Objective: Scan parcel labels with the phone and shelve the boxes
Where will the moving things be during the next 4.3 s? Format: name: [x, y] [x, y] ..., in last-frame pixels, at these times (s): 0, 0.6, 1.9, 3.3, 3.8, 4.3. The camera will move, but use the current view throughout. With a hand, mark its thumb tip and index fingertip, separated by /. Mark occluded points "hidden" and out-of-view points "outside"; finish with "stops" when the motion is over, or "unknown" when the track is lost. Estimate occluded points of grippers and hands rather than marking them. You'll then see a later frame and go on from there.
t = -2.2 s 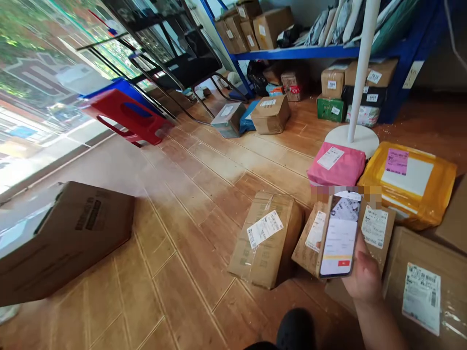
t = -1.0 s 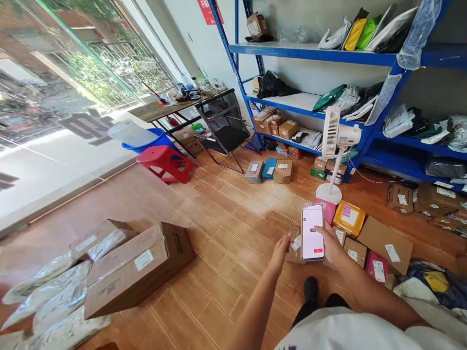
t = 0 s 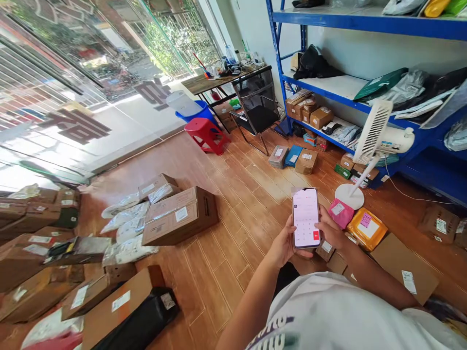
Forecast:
smartphone: [306, 218] [236, 159] [281, 135] [293, 153] [293, 151] [292, 146]
left hand: [298, 226]/[302, 211] [229, 167]/[241, 161] [274, 136]/[280, 140] unknown
right hand: [312, 225]/[308, 206] [229, 172]/[239, 149] [282, 128]/[284, 132] [296, 153]/[295, 155] [296, 150]/[296, 153] [294, 145]/[295, 148]

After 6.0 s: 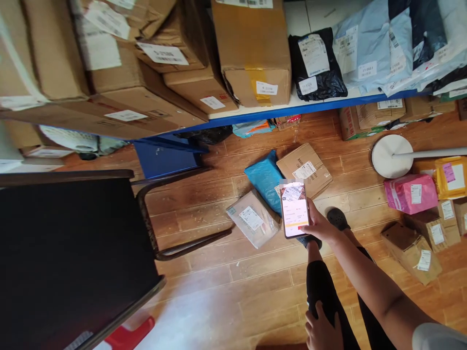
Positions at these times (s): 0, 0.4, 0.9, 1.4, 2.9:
smartphone: [295, 209] [289, 228] [283, 210] [284, 208] [271, 230]
right hand: [298, 230]/[296, 199] [291, 225]/[290, 219] [285, 203]/[283, 204] [286, 201]/[284, 202] [274, 234]/[270, 222]

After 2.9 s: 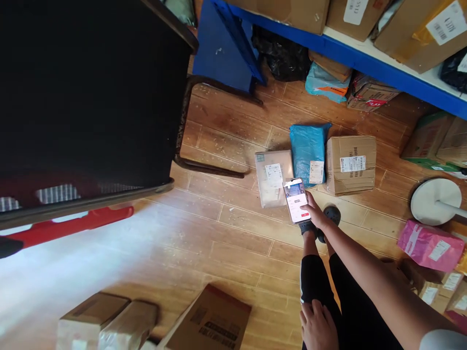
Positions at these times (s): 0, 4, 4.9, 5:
smartphone: [297, 200] [267, 203] outside outside
right hand: [299, 207]/[299, 192] [267, 220]/[267, 192] outside/[306, 317] outside

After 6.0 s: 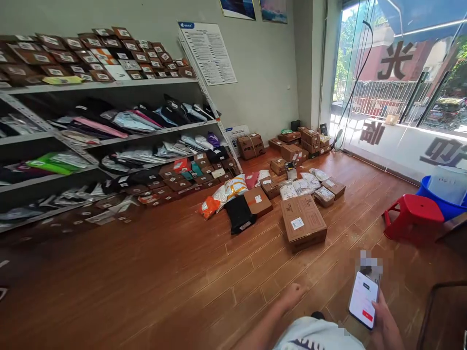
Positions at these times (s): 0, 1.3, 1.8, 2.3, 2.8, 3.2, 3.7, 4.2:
smartphone: [364, 295] [329, 242] [331, 244] [328, 243] [331, 242] [335, 239] [347, 231] [302, 206]
right hand: [370, 301]/[368, 285] [335, 246]/[331, 233] [339, 250]/[332, 233] [336, 263]/[328, 233] [336, 245]/[332, 231] [341, 248]/[336, 230] [353, 228]/[342, 224] [312, 198]/[297, 207]

